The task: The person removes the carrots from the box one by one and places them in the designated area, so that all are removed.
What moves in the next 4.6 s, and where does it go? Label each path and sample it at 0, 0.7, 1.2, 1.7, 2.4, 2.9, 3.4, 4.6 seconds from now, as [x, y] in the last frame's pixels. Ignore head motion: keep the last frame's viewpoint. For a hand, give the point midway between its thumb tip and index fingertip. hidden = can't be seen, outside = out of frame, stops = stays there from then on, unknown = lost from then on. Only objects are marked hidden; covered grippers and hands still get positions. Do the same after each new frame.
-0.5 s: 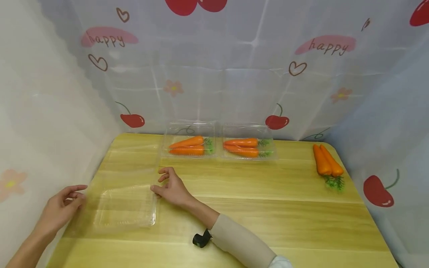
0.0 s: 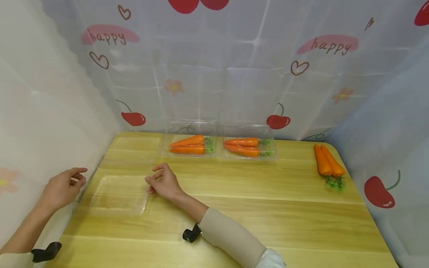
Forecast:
clear plastic clamshell box: [191, 140] [191, 140] [191, 140] [191, 140] [191, 140] [190, 149] [191, 156] [195, 186]
orange carrot with green top: [190, 140] [190, 140] [190, 140] [190, 140] [190, 140] [191, 148] [192, 155] [195, 185]
orange carrot with green top: [189, 150] [189, 150] [189, 150] [189, 150] [189, 150] [190, 157] [191, 164] [194, 197]
left hand: [88, 176] [98, 170] [144, 168] [163, 157] [164, 151] [161, 158] [162, 169] [162, 200]
right hand: [151, 174] [160, 169] [209, 164] [221, 159] [218, 156] [218, 166] [222, 168] [229, 194]

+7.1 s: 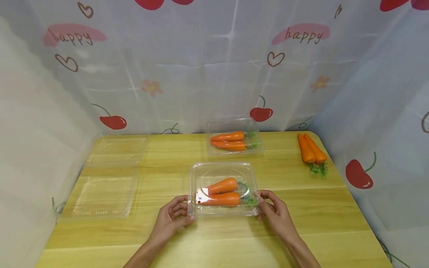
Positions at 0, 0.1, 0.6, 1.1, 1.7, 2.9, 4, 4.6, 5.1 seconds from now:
clear plastic clamshell box: [223, 190] [223, 190] [224, 193] [224, 196] [226, 196] [227, 185] [229, 178] stops
orange carrot with green top: [221, 199] [226, 210] stops
left hand: [194, 208] [195, 209] [189, 204] [191, 203] [192, 194] [195, 161] [198, 154] [195, 171] [197, 186]
right hand: [258, 196] [257, 196] [259, 198] [263, 199] [267, 194] [257, 162] [259, 156] [263, 160] [245, 181]

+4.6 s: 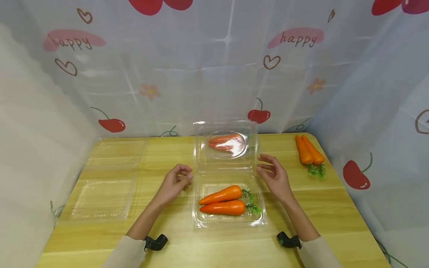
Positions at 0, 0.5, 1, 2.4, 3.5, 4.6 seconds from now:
orange carrot with green top: [224, 195] [224, 195] [222, 199] [226, 191] [280, 162] [292, 153]
left hand: [194, 173] [196, 187] [199, 192] stops
right hand: [261, 162] [243, 182] [232, 194] [237, 190] [288, 168] [296, 157]

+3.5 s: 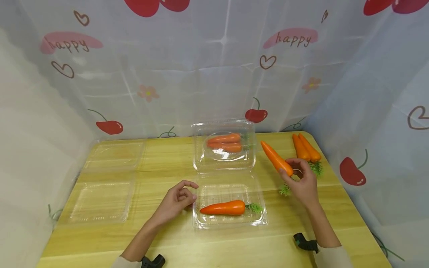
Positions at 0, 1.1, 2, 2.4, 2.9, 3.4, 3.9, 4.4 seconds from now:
orange carrot with green top: [278, 160] [289, 151] [292, 147] [294, 149] stops
orange carrot with green top: [225, 208] [225, 208] [225, 208] [225, 208] [225, 208] [225, 209] [226, 209] [230, 198]
right hand: [285, 166] [293, 155] [297, 150] [287, 156] [252, 185] [232, 209] [232, 211] [235, 202]

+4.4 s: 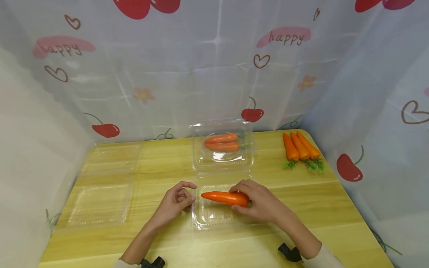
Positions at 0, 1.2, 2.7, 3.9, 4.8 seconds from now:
orange carrot with green top: [227, 198] [287, 184] [325, 187] stops
right hand: [233, 201] [289, 188] [327, 189] [284, 179] [251, 173]

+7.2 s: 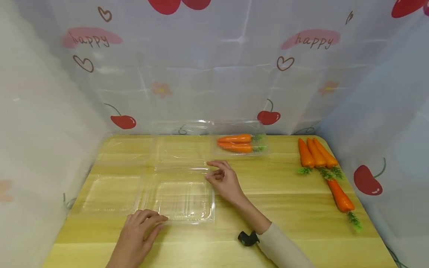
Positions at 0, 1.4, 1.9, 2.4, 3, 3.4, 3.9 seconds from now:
left hand: [167, 224] [173, 206] [193, 172] [211, 152] [216, 149] [218, 149] [221, 150]
right hand: [208, 170] [234, 163] [267, 150] [274, 140] [270, 140] [270, 143] [274, 146]

